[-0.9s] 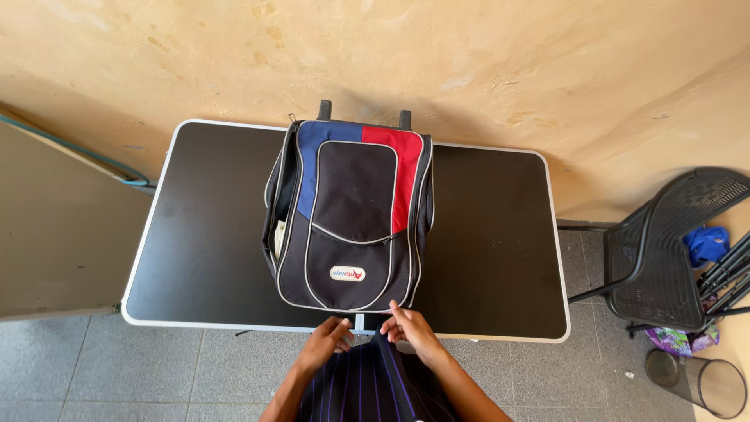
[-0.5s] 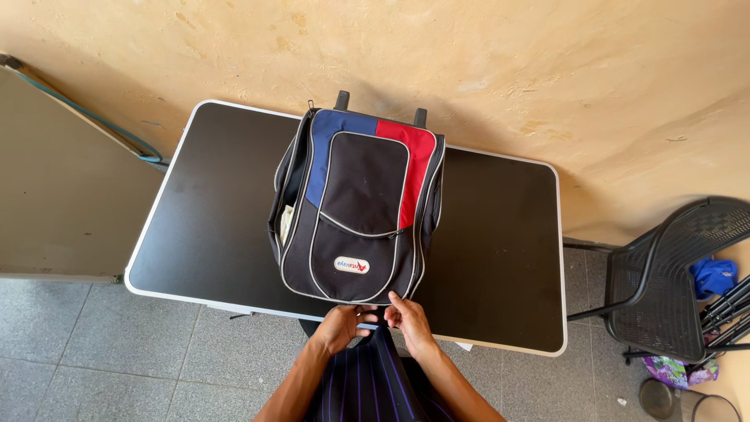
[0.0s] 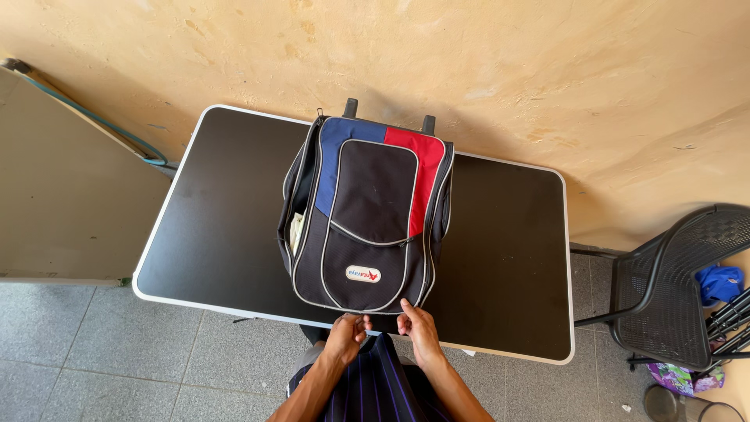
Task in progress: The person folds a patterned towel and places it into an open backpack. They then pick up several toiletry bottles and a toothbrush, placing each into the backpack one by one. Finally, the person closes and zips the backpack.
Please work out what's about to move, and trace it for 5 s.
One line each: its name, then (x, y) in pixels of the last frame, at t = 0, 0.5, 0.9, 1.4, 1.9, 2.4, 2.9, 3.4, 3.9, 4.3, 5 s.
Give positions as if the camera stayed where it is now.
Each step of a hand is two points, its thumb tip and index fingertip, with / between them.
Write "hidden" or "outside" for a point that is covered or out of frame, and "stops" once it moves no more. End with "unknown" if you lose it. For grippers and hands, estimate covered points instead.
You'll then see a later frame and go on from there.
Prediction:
left hand: (361, 311)/(364, 313) (307, 301)/(311, 304) (279, 278)/(286, 280) (288, 287)/(285, 285) (282, 291)/(279, 289) (276, 280)/(277, 276) (288, 215)/(280, 216) (300, 124)/(292, 127) (300, 115)/(292, 117) (314, 173)/(291, 144) (336, 208)/(331, 187)
right hand: (405, 301)/(403, 321) (404, 300)/(401, 321) (401, 297)/(398, 319) (341, 322)/(352, 323) (301, 289)/(305, 268) (300, 293)/(304, 288) (300, 294)/(303, 292) (296, 294)/(301, 297) (284, 298)/(296, 295) (378, 213)/(403, 188) (397, 215)/(414, 195)

